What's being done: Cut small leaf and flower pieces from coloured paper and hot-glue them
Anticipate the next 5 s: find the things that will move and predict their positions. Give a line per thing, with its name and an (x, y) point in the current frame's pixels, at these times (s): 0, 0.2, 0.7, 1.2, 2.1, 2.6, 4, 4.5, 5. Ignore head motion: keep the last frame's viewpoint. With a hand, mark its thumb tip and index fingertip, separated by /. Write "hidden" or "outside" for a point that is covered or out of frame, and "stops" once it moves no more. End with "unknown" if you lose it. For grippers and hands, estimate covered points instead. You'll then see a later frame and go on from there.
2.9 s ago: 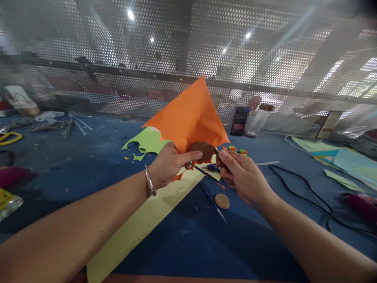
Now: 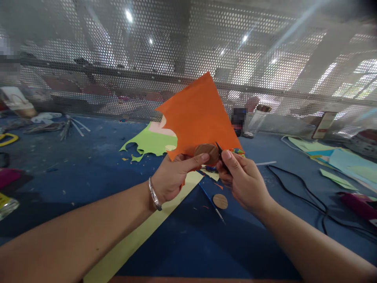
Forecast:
orange paper sheet: (199, 118) (199, 117) (200, 116) (206, 117) (201, 118) (212, 120) (234, 131) (240, 140) (238, 154)
larger brown cardboard disc: (207, 154) (208, 154) (207, 156) (203, 155) (191, 148) (197, 153) (202, 159) stops
small dark thread snips: (223, 157) (223, 157) (222, 157) (219, 158) (214, 158) (213, 157) (217, 161) stops
left hand: (217, 153)/(211, 156) (216, 153)/(212, 154) (215, 154)/(209, 158) (215, 154)/(207, 162) (199, 148)/(185, 157) (206, 153)/(200, 156) (211, 163)/(202, 159) (210, 165)/(198, 156) (210, 163)/(204, 158)
right hand: (224, 152)/(220, 171) (223, 152)/(221, 171) (222, 153)/(221, 171) (219, 153)/(220, 172) (213, 153)/(216, 173) (214, 154)/(216, 174) (215, 154)/(223, 174) stops

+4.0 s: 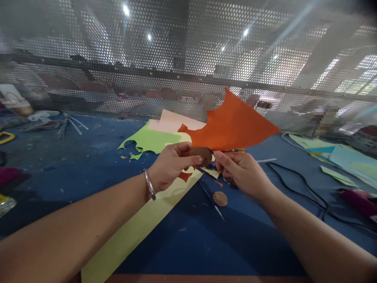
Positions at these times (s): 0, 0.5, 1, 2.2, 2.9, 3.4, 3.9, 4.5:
orange paper sheet: (233, 127) (239, 136) (237, 150) (247, 161) (251, 163) (251, 164) (251, 157) (247, 153)
larger brown cardboard disc: (200, 156) (200, 156) (200, 156) (202, 162) (203, 165) (204, 165) (204, 164) (201, 161)
left hand: (210, 161)/(200, 156) (209, 162)/(196, 153) (209, 160)/(202, 155) (204, 164)/(205, 159) (211, 170)/(208, 165) (210, 171)/(208, 163) (209, 170)/(208, 167) (206, 168)/(210, 164)

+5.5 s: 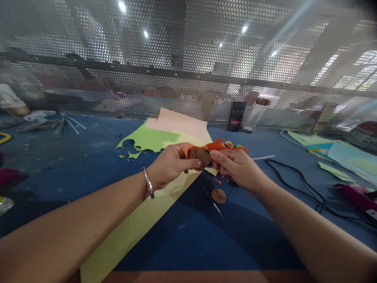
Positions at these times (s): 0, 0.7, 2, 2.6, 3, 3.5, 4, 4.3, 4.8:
orange paper sheet: (217, 147) (216, 148) (207, 142) (205, 145) (205, 154) (212, 158) (214, 153) stops
small dark thread snips: hidden hidden (217, 145) (211, 151) (212, 154) hidden hidden hidden hidden
left hand: (207, 164)/(203, 158) (204, 165)/(203, 161) (205, 170)/(206, 164) (203, 157)/(202, 152) (205, 166)/(207, 160) (204, 164)/(208, 157) (201, 165)/(209, 158) stops
right hand: (210, 150)/(218, 170) (211, 153)/(221, 171) (219, 146)/(208, 156) (214, 148)/(218, 168) (212, 149)/(217, 170) (212, 153)/(219, 169) (212, 154)/(222, 171) (212, 154)/(226, 169) (211, 155)/(223, 170)

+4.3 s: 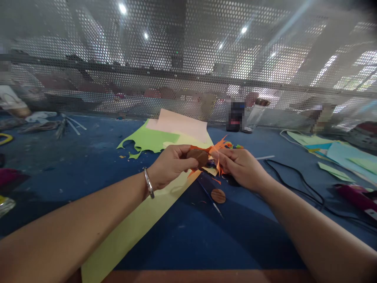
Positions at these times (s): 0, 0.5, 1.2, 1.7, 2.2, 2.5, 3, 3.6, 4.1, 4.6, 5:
larger brown cardboard disc: (198, 158) (198, 158) (199, 160) (200, 159) (201, 161) (201, 161) (200, 162) (199, 163) (198, 163) (198, 166) (202, 186)
left hand: (200, 166)/(208, 156) (198, 166)/(208, 159) (199, 170)/(209, 164) (201, 168)/(205, 163) (200, 167)/(206, 165) (199, 167)/(205, 166) (199, 168)/(209, 165) (201, 169)/(210, 164) (201, 169)/(209, 165) (200, 172)/(206, 172) (202, 192)/(207, 187)
right hand: (211, 154)/(225, 169) (211, 155)/(222, 170) (209, 156)/(220, 171) (211, 155)/(220, 170) (210, 157)/(222, 170) (210, 157)/(224, 171) (213, 158)/(225, 171) (215, 158)/(217, 170) (210, 158)/(218, 170) (209, 159)/(221, 172) (214, 151)/(225, 166)

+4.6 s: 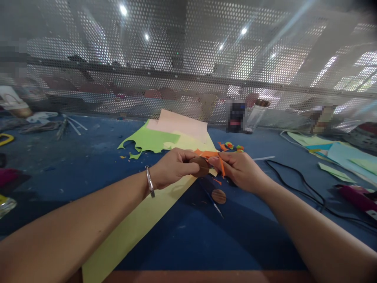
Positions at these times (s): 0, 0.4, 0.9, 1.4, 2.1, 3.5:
orange paper sheet: (216, 157) (221, 156) (223, 155) (206, 146) (169, 136) (168, 137)
larger brown cardboard disc: (199, 167) (202, 186) (200, 199) stops
small dark thread snips: hidden (215, 151) (212, 155) (206, 172) (212, 184) (212, 170)
long pale yellow paper strip: (141, 219) (141, 219) (141, 219) (141, 219) (141, 219) (138, 208)
left hand: (201, 173)/(206, 172) (202, 193)/(207, 187) (202, 168)/(197, 150) (186, 157)/(195, 141) (169, 151)/(164, 130) (175, 171)/(173, 151)
right hand: (209, 160)/(222, 173) (214, 151)/(226, 166) (213, 154)/(219, 165) (197, 177)/(214, 183) (203, 189)/(221, 191) (210, 177)/(216, 177)

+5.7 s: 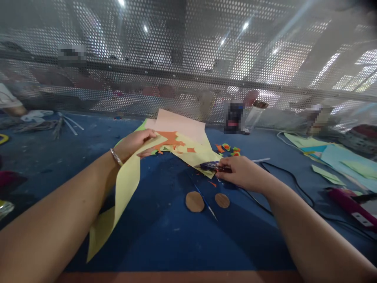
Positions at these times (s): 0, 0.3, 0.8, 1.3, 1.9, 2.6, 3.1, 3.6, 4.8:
larger brown cardboard disc: (195, 202) (195, 202) (194, 202) (192, 187) (194, 178) stops
small dark thread snips: (220, 167) (224, 169) (201, 192) (203, 173) (214, 158) (227, 155) (223, 158) (223, 156) (229, 146)
long pale yellow paper strip: (125, 186) (113, 186) (129, 200) (116, 189) (163, 199) stops
bright green paper sheet: (141, 127) (141, 127) (141, 127) (141, 127) (141, 127) (141, 127) (139, 137) (136, 116) (198, 135)
left hand: (159, 137)/(153, 144) (157, 137)/(150, 147) (178, 160)/(172, 167) (163, 149)/(160, 156) (170, 151)/(171, 151) (152, 146)/(151, 145) (143, 139)/(130, 136) (125, 119)/(121, 118) (180, 137)/(179, 138)
right hand: (219, 174)/(223, 175) (224, 175)/(230, 174) (196, 207)/(197, 190) (192, 179)/(197, 180) (206, 162)/(211, 168) (220, 157)/(224, 162) (217, 159)/(221, 164) (217, 158)/(221, 163) (221, 149)/(223, 156)

